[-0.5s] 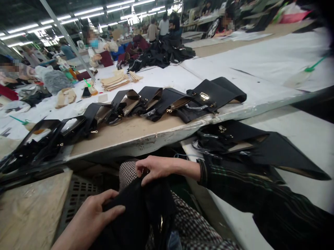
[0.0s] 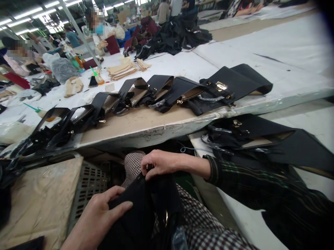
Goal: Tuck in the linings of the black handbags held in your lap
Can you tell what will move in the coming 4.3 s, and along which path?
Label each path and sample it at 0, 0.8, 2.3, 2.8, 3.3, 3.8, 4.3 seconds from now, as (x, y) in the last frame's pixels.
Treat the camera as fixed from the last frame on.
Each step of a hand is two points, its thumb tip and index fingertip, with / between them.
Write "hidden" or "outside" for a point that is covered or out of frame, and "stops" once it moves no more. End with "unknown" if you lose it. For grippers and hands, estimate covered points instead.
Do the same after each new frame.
black handbag with plastic-wrapped handles: (144, 214) (148, 204) (152, 205) (143, 203) (155, 196) (162, 190) (156, 191)
left hand: (131, 200)/(131, 199) (133, 197)/(133, 198) (144, 176)/(147, 175) (140, 174)/(140, 176) (136, 179)/(139, 179) (139, 174)/(142, 170) (141, 171)/(144, 169)
right hand: (147, 180)/(146, 177) (147, 177)/(148, 175) (147, 176)/(143, 166) (174, 171)/(176, 189) (175, 166)/(175, 171) (151, 172)/(146, 171) (152, 170)/(148, 170)

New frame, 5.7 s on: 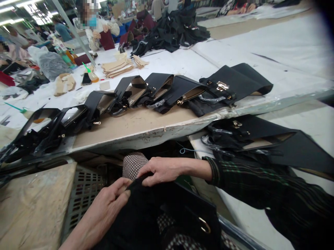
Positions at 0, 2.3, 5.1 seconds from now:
left hand: (132, 188)/(138, 186) (35, 212)/(52, 187) outside

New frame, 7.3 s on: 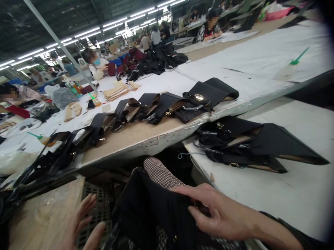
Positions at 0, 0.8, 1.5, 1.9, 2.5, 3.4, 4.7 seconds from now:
black handbag with plastic-wrapped handles: (154, 212) (152, 206) (148, 208) (152, 207) (148, 212) (147, 213) (167, 200)
right hand: (192, 211)/(170, 192) (170, 179)/(157, 170) (138, 188)/(140, 184) (140, 187)/(143, 183) (140, 190)/(138, 178) (139, 187)/(137, 187) (177, 192)/(165, 183)

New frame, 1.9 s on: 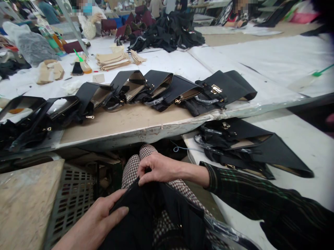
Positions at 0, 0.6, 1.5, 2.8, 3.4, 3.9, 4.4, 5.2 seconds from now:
black handbag with plastic-wrapped handles: (154, 214) (149, 220) (146, 219) (174, 207) (169, 212) (160, 209) (163, 211) (164, 212)
left hand: (131, 205)/(136, 189) (135, 198)/(137, 184) (122, 201)/(113, 220) (161, 186)/(164, 178) (155, 195)/(147, 206) (147, 201)/(134, 211) (152, 196)/(151, 206) (152, 192)/(146, 204)
right hand: (139, 186)/(142, 181) (140, 191)/(139, 176) (138, 186)/(134, 185) (189, 200)/(170, 185) (197, 205)/(209, 209) (190, 203)/(204, 205) (196, 200)/(177, 193) (151, 203)/(157, 202)

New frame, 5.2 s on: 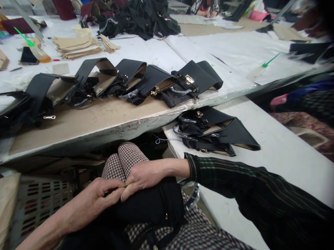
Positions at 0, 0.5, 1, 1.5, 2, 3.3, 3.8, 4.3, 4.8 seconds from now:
black handbag with plastic-wrapped handles: (138, 208) (143, 205) (145, 202) (145, 206) (143, 204) (129, 214) (124, 229) (119, 226) (127, 220)
left hand: (125, 191)/(120, 205) (124, 194)/(128, 194) (124, 192)/(126, 190) (130, 190)/(127, 199) (129, 189)/(129, 195) (107, 199)/(114, 196) outside/(86, 214) outside outside/(71, 237)
right hand: (123, 203)/(133, 199) (153, 186)/(157, 190) (180, 182)/(162, 177) (151, 187)/(156, 182) (159, 163)/(154, 166) (142, 183)/(147, 184) (101, 206)/(101, 196) (83, 219)/(83, 218) (95, 207)/(98, 208)

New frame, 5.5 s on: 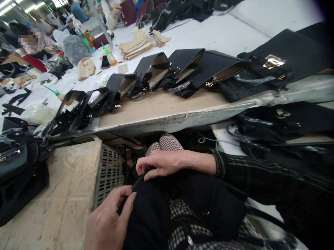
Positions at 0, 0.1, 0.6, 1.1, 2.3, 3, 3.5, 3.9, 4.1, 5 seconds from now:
black handbag with plastic-wrapped handles: (175, 201) (175, 202) (176, 202) (177, 203) (174, 202) (174, 201) (176, 218) (162, 183) (165, 186) (153, 222)
left hand: (133, 197)/(130, 193) (133, 196)/(130, 195) (133, 198)/(133, 199) (134, 199)/(134, 201) (139, 188)/(139, 189) (131, 204)/(137, 191) (90, 220)/(95, 194) (110, 207)/(115, 180) (130, 197)/(125, 176) (127, 231)/(138, 178)
right hand: (147, 182)/(141, 178) (147, 183)/(141, 180) (145, 185)/(141, 183) (145, 184)/(144, 184) (147, 182)/(137, 182) (151, 179)/(140, 186) (145, 195)/(146, 189) (199, 133)/(186, 125) (199, 148)/(191, 136) (209, 176)/(201, 173)

